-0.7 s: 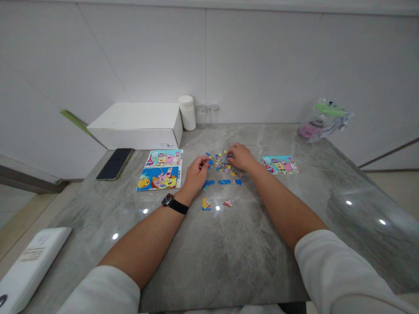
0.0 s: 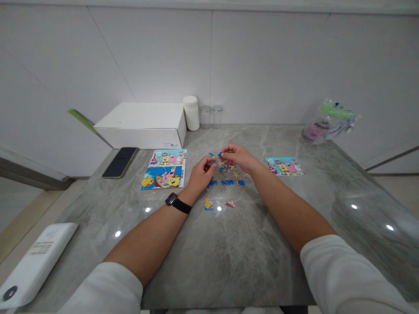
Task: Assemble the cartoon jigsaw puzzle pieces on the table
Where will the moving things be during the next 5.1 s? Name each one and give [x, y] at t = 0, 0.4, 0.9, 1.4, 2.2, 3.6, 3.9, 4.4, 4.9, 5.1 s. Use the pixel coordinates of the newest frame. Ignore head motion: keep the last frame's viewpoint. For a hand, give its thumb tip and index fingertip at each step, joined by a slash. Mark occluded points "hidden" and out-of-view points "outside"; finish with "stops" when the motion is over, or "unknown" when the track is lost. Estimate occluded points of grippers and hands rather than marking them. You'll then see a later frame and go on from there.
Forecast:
blue jigsaw piece: [220, 155] [216, 162] [218, 165] [222, 173] [223, 174] [224, 172] [223, 173] [240, 160] [248, 183] [243, 184]
left hand: [215, 165]/[216, 162] [214, 163]/[214, 166] [216, 166]/[214, 170] [218, 169]/[217, 175] [222, 172]/[220, 175] [222, 172]/[222, 175] [222, 172]/[222, 175] [223, 172]/[221, 177] [236, 196]/[241, 186] [238, 204]/[243, 188]
right hand: [219, 157]/[222, 154] [216, 164]/[217, 161] [220, 167]/[218, 165] [226, 176]/[223, 174] [226, 175]/[222, 172] [227, 172]/[224, 171] [227, 173]/[224, 173] [242, 161]/[239, 160] [250, 184]/[249, 184] [246, 187]/[245, 186]

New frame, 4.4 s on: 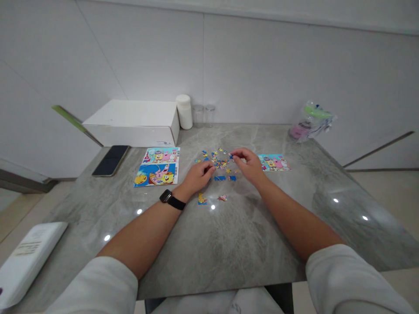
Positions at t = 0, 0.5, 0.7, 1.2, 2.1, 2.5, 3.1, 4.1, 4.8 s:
blue jigsaw piece: [231, 156] [239, 178] [235, 179] [235, 179] [235, 181] stops
left hand: [215, 168]/[214, 172] [227, 190]/[232, 181] [230, 197]/[235, 182] [230, 198]/[236, 184] [229, 198]/[235, 185] [230, 200]/[236, 185] [230, 200]/[236, 186] [188, 151]/[190, 162] [183, 150]/[189, 161]
right hand: [233, 157]/[230, 156] [241, 178]/[240, 179] [237, 182]/[236, 181] [237, 182]/[235, 182] [238, 183]/[236, 184] [237, 184]/[235, 184] [236, 184]/[233, 185] [244, 174]/[241, 173] [239, 133]/[235, 130]

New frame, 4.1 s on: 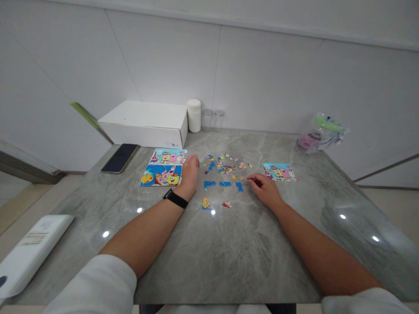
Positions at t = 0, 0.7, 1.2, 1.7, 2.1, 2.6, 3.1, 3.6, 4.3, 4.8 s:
left hand: [196, 155]/[196, 166] [191, 153]/[196, 164] [201, 158]/[202, 157] [205, 166]/[210, 164] [201, 167]/[206, 163] [207, 173]/[205, 173] [217, 173]/[216, 170] [220, 172]/[215, 168] [220, 168]/[218, 172] [224, 178]/[226, 174]
right hand: [250, 181]/[247, 181] [249, 140]/[246, 137] [261, 152]/[257, 153] [252, 167]/[243, 164] [251, 169]/[241, 165] [244, 172]/[238, 168] [233, 171]/[230, 166] [224, 174]/[224, 177] [222, 168]/[224, 174] [227, 179]/[229, 185]

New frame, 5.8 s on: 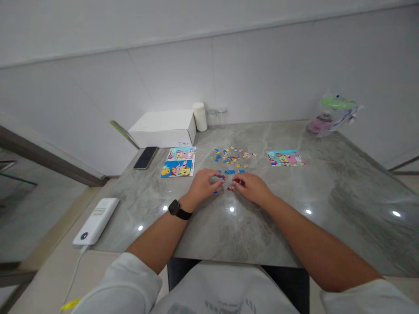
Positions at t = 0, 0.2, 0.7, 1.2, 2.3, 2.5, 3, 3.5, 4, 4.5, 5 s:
blue and red jigsaw piece: [223, 179] [225, 185] [227, 188] stops
left hand: [223, 182]/[223, 178] [224, 190]/[224, 185] [226, 193]/[225, 188] [227, 193]/[229, 194] [212, 172]/[217, 174] [200, 162]/[205, 160] [202, 146]/[205, 145] [213, 158]/[218, 154] [212, 159]/[215, 156] [220, 164]/[224, 161] [219, 162]/[222, 160]
right hand: [234, 184]/[232, 184] [232, 189]/[229, 186] [232, 190]/[228, 189] [232, 191]/[228, 189] [232, 184]/[230, 186] [233, 179]/[232, 183] [238, 171]/[236, 172] [241, 153]/[237, 152] [235, 159]/[231, 158] stops

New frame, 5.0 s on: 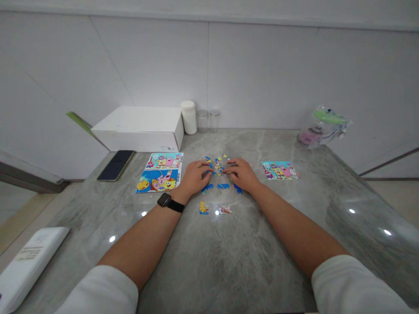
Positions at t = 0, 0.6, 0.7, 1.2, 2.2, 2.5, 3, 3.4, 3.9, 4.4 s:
blue patterned jigsaw piece: hidden hidden hidden hidden hidden hidden [226, 175] [220, 173] [219, 176] [213, 187]
left hand: [211, 174]/[214, 171] [216, 179]/[219, 176] [216, 180]/[219, 176] [216, 180]/[219, 177] [215, 176]/[218, 175] [215, 175]/[217, 175] [215, 174]/[218, 173] [218, 179]/[219, 176] [219, 177]/[218, 179] [213, 184]/[209, 188]
right hand: [232, 173]/[223, 172] [236, 171]/[227, 170] [236, 170]/[227, 169] [228, 173]/[221, 170] [225, 175]/[223, 171] [226, 176]/[223, 173] [228, 178]/[225, 175] [224, 175]/[222, 174] [223, 176]/[220, 176] [234, 184]/[230, 181]

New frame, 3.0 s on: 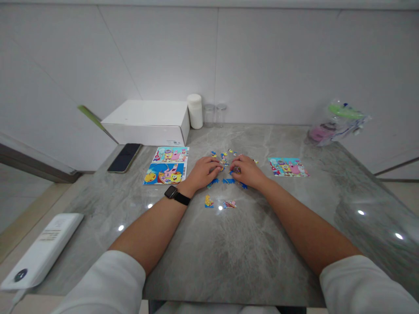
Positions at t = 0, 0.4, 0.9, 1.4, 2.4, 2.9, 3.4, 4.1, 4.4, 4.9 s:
blue patterned jigsaw piece: [231, 170] [226, 168] [225, 170] [219, 180] [226, 196] [224, 202] [215, 204] stops
left hand: [220, 169]/[223, 167] [224, 173]/[224, 170] [225, 171]/[224, 173] [219, 178]/[215, 181] [223, 195]/[222, 200] [208, 192]/[213, 188] [211, 200]/[208, 201] [212, 203]/[208, 201] stops
right hand: [233, 173]/[230, 171] [230, 169]/[227, 169] [229, 171]/[225, 170] [240, 178]/[236, 176] [230, 199]/[228, 195] [226, 203]/[223, 199] [219, 207]/[217, 204] [220, 208]/[217, 205] [232, 204]/[230, 201] [227, 207]/[226, 203]

